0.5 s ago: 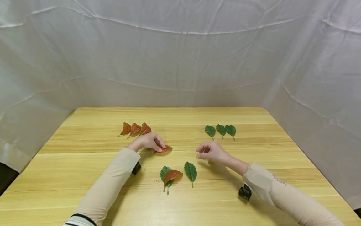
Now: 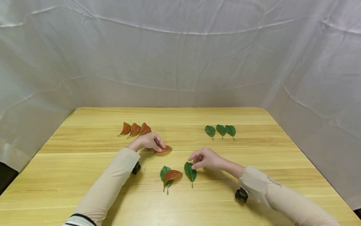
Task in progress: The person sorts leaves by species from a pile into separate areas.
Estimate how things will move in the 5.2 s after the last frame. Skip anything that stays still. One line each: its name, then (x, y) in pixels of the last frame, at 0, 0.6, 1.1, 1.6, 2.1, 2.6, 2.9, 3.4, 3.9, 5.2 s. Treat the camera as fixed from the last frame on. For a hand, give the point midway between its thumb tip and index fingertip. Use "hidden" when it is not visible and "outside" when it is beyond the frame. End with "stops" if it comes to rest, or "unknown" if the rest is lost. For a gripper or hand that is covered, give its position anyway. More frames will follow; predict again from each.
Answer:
left hand: (164, 150) (164, 149) (164, 145) (165, 143) (170, 152) (173, 160) (173, 166) (173, 173) (176, 175) (180, 171)

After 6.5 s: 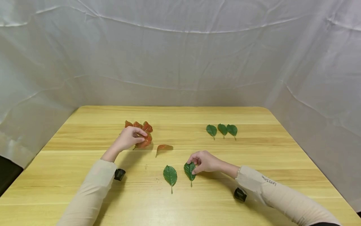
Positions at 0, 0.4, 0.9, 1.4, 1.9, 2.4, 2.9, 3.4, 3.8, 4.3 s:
broad red leaf: (144, 140) (136, 139) (127, 138) (123, 140) stops
left hand: (147, 138) (138, 136) (129, 134) (125, 135) (124, 138) (121, 133) (127, 127) (142, 129) (151, 133) (160, 139)

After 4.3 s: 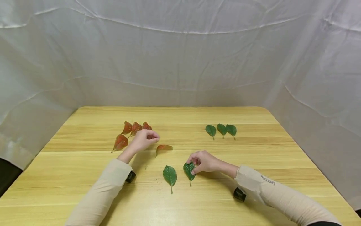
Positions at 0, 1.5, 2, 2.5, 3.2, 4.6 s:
green leaf: (190, 171) (193, 170) (192, 170) (194, 166) (202, 157) (215, 151)
left hand: (160, 139) (165, 151) stops
right hand: (191, 170) (195, 167) (191, 170) (191, 166) (202, 153) (216, 146)

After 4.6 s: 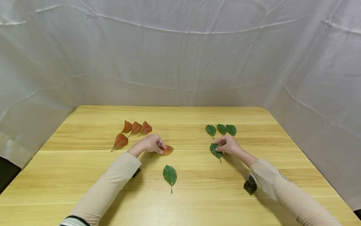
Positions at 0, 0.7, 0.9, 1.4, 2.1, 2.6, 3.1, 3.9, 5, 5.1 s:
narrow curled red leaf: (166, 150) (166, 150) (166, 150) (166, 150) (166, 150) (166, 150) (166, 151) (166, 150) (153, 145) (150, 144)
left hand: (165, 152) (165, 152) (165, 151) (165, 152) (165, 152) (165, 151) (166, 151) (166, 148) (154, 142) (152, 141)
right hand: (216, 146) (212, 146) (208, 149) (199, 157) (188, 168) (179, 174) (172, 178) stops

